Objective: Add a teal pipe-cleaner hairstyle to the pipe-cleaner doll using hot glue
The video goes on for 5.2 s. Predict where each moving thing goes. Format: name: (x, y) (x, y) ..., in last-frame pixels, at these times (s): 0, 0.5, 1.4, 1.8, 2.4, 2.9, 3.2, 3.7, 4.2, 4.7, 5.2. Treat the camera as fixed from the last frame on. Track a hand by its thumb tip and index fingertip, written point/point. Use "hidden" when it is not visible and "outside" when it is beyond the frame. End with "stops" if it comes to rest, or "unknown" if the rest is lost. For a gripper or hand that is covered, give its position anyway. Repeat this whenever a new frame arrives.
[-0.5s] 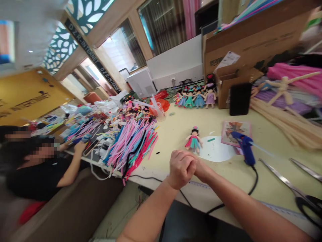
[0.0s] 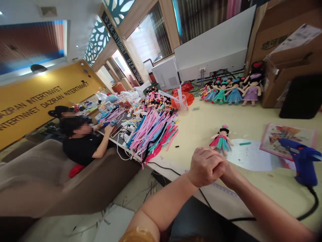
pink pipe cleaner: hidden hidden hidden hidden hidden (174, 138) (197, 148) (228, 141) (234, 145) (234, 149) (234, 150)
left hand: (226, 164)/(224, 163) (216, 157)/(215, 157) (145, 133)/(147, 132) (150, 136)/(149, 136) (156, 133)/(155, 133) (167, 144)/(167, 146) (183, 149)/(185, 150) (225, 144)/(222, 146) (231, 145)/(227, 147) (233, 147)/(228, 150) (231, 148)/(226, 151)

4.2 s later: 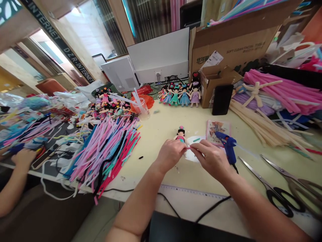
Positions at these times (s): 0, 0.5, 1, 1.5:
right hand: (193, 148)/(191, 148) (193, 150)/(193, 153) (193, 151)/(194, 156) (193, 151)/(195, 157)

